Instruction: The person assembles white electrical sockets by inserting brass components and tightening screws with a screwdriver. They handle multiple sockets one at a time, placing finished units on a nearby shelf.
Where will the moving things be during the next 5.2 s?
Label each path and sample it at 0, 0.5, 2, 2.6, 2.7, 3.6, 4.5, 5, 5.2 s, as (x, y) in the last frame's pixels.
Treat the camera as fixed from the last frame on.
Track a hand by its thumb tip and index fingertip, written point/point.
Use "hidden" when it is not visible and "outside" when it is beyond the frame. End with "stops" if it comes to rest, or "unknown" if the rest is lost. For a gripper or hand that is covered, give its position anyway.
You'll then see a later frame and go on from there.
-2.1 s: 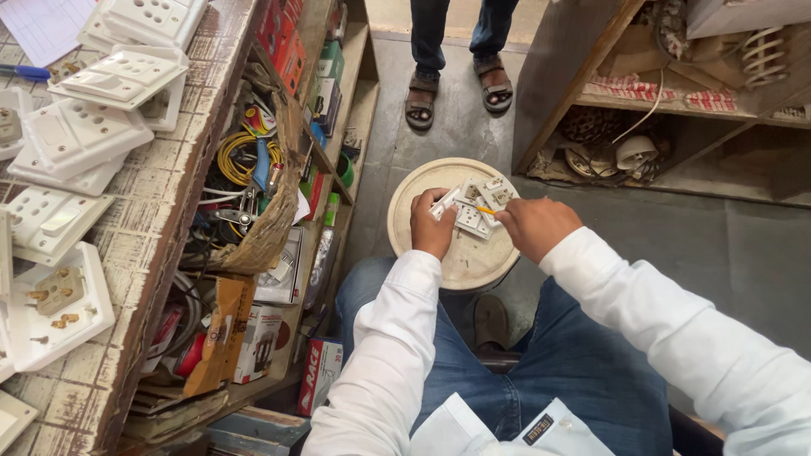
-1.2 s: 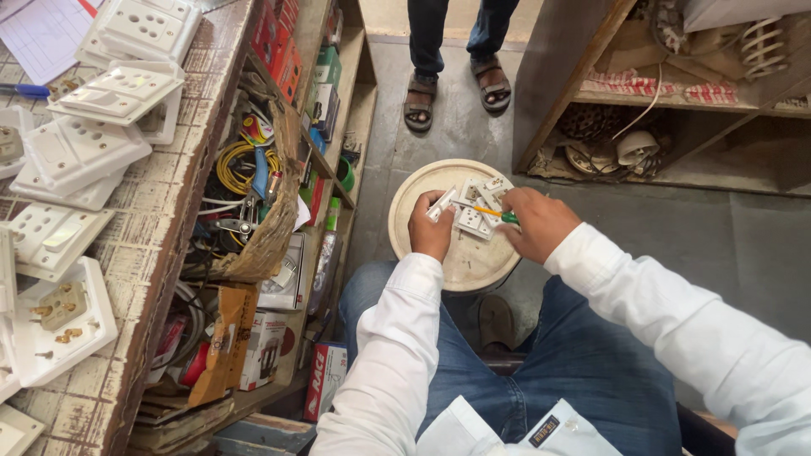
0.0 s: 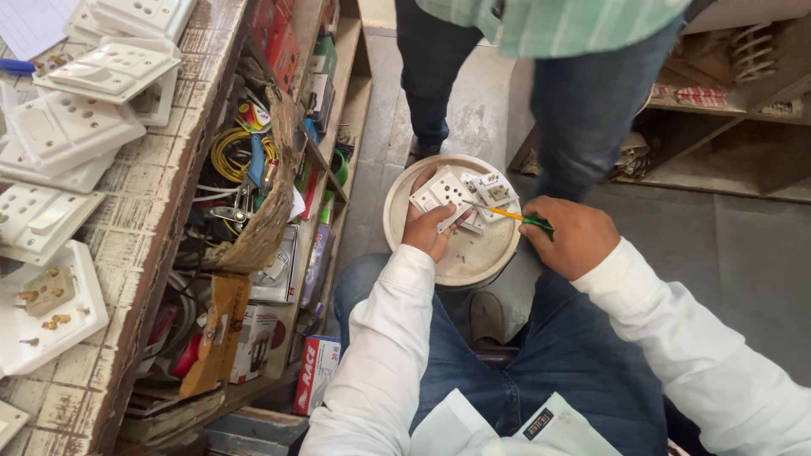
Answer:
white switch and socket plate: (441, 196) (446, 200) (445, 196) (451, 200) (457, 201) (465, 201) stops
left hand: (452, 211)/(433, 169) (459, 216)/(438, 168) (456, 218)/(449, 175) (456, 209)/(441, 189) (456, 205)/(449, 190) (462, 205)/(452, 185) stops
right hand: (524, 228)/(529, 214) (520, 235)/(520, 220) (512, 234)/(507, 221) (530, 218)/(527, 210) (531, 222)/(536, 204) (513, 221)/(515, 205) (508, 226)/(522, 210) (510, 229)/(519, 213) (510, 226)/(524, 227)

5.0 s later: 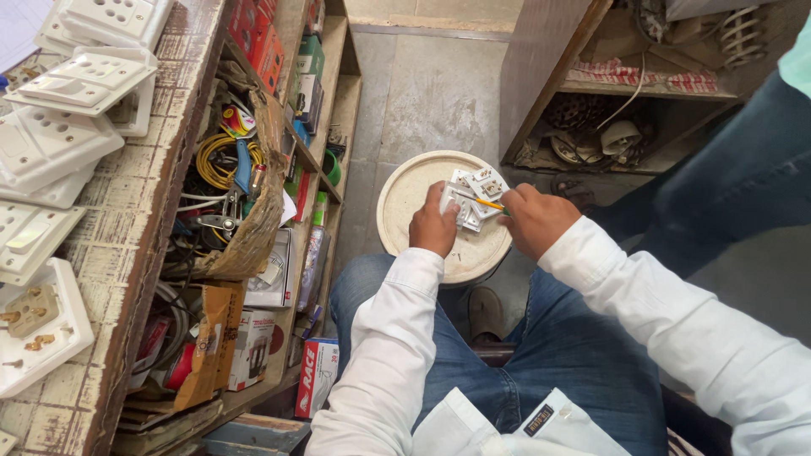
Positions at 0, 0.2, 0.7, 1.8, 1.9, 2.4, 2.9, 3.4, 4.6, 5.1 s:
yellow and green screwdriver: (490, 204) (488, 207) (503, 197) (487, 207) (486, 208) (480, 206) (484, 207) (485, 212) (484, 213) (484, 221)
white switch and socket plate: (455, 199) (456, 200) (470, 219) (440, 211) (441, 211) (441, 212) (438, 208) (439, 202) (440, 199) (446, 199)
left hand: (456, 206)/(445, 182) (455, 208)/(445, 181) (474, 225)/(474, 182) (441, 204)/(432, 190) (440, 205)/(432, 191) (444, 206)/(432, 193) (447, 208)/(437, 193) (445, 208)/(435, 193) (447, 210)/(437, 193) (450, 212)/(442, 193)
right hand: (501, 222)/(510, 206) (501, 220)/(515, 220) (495, 217)/(501, 214) (502, 221)/(502, 205) (503, 223)/(500, 205) (507, 218)/(495, 203) (493, 217)/(510, 205) (495, 230)/(507, 204) (496, 221)/(512, 220) (497, 229)/(497, 222)

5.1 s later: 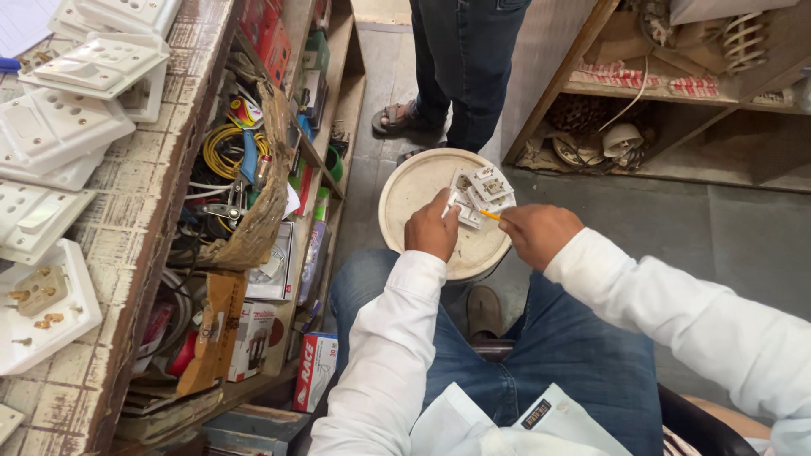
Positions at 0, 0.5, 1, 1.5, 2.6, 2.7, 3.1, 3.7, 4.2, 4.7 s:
yellow and green screwdriver: (490, 215) (503, 200) (487, 225) (510, 214) (519, 186) (512, 184) (493, 186) (484, 190) (489, 193) (485, 199)
white switch and socket plate: (452, 194) (438, 202) outside (20, 170) hidden hidden hidden hidden hidden hidden
white switch and socket plate: hidden hidden hidden hidden (440, 176) (438, 190) (426, 194) (431, 197) stops
left hand: (456, 207)/(449, 187) (437, 196)/(420, 179) (22, 127)/outside (63, 140)/outside (441, 186)/(450, 159) (437, 192)/(444, 167) (432, 197)/(424, 167) (441, 197)/(434, 173) (444, 198)/(440, 177) (444, 199)/(438, 178)
right hand: (503, 223)/(503, 217) (526, 196)/(511, 213) (498, 231)/(489, 237) (519, 224)/(509, 228) (532, 197)/(519, 195) (525, 199)/(519, 190) (512, 202)/(515, 183) (505, 207)/(503, 189) (498, 211)/(512, 197) (496, 213)/(507, 196)

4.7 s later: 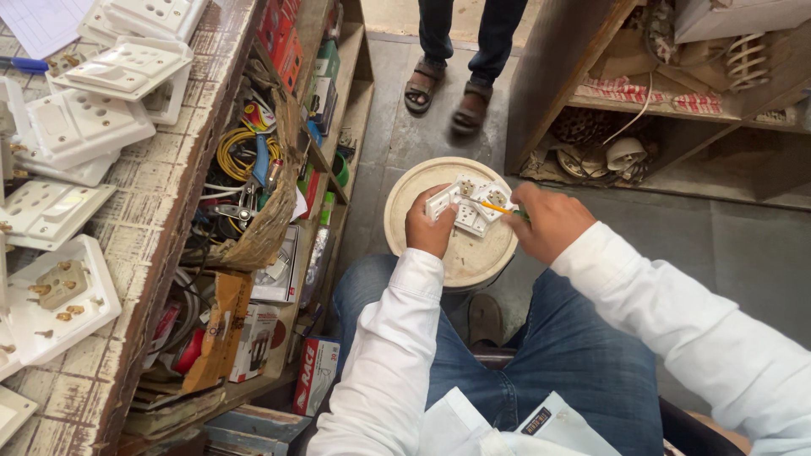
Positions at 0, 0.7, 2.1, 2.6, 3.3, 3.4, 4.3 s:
yellow and green screwdriver: (495, 208) (497, 207) (489, 213) (496, 216) (492, 224) stops
left hand: (455, 207)/(449, 187) (447, 213)/(425, 176) (455, 212)/(441, 176) (455, 213)/(442, 178) (456, 215)/(451, 182) stops
right hand: (506, 221)/(518, 205) (511, 217)/(517, 199) (500, 218)/(519, 214) (503, 234)/(513, 208) (509, 237)/(509, 234) (505, 230)/(505, 238) (511, 244)/(515, 234)

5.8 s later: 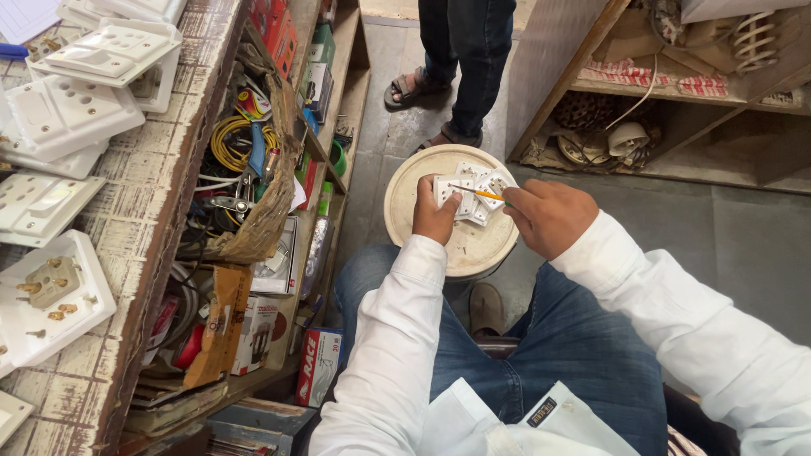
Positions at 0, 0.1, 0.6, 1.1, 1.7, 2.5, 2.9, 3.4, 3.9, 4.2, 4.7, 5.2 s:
yellow and green screwdriver: (489, 195) (488, 195) (487, 193) (493, 200) (488, 200) (529, 191) (512, 191) (497, 201) (492, 201) (498, 201) (493, 204) (490, 212)
white switch and socket plate: (454, 194) (454, 193) (454, 193) (455, 196) (458, 194) (473, 194) (459, 191) (458, 189) stops
left hand: (457, 197)/(443, 179) (457, 196)/(443, 179) (458, 197)/(442, 180) (455, 200)/(440, 181) (458, 204)/(445, 183) (474, 204)/(461, 175) (455, 198)/(444, 185) (455, 196)/(445, 186) stops
right hand: (507, 214)/(507, 196) (510, 214)/(503, 195) (516, 209)/(500, 194) (499, 218)/(510, 183) (507, 220)/(511, 211) (501, 205)/(513, 202) (518, 210)/(515, 188) (513, 218)/(512, 204) (507, 220)/(518, 214) (511, 218)/(520, 204) (506, 217)/(516, 211) (504, 218)/(497, 230)

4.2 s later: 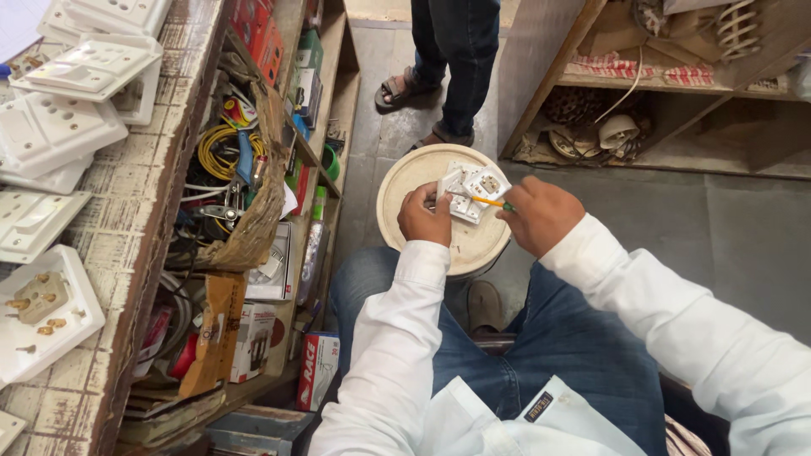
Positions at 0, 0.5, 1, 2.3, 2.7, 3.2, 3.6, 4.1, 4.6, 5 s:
yellow and green screwdriver: (489, 201) (485, 205) (484, 212) (557, 198) (547, 199) (523, 186) (506, 193) (498, 197) stops
white switch and socket plate: (450, 186) (451, 187) (450, 185) (8, 139) stops
white socket plate with brass terminals: (485, 185) (485, 185) (485, 185) (485, 185) (491, 185) (451, 206) (445, 199) stops
left hand: (448, 198)/(441, 188) (448, 198)/(441, 187) (447, 199)/(442, 187) (484, 196)/(463, 174) (500, 200)/(480, 163) (456, 206)/(457, 185) (452, 204)/(445, 181) (454, 205)/(445, 181) (458, 209)/(447, 180) (460, 211)/(449, 182)
right hand: (503, 217)/(512, 203) (498, 216)/(508, 210) (497, 217)/(491, 230) (550, 211)/(545, 211) (543, 214)/(536, 212) (535, 206)/(533, 192) (531, 206)/(529, 188) (520, 210)/(519, 194) (514, 216)/(524, 196) (515, 212)/(529, 203)

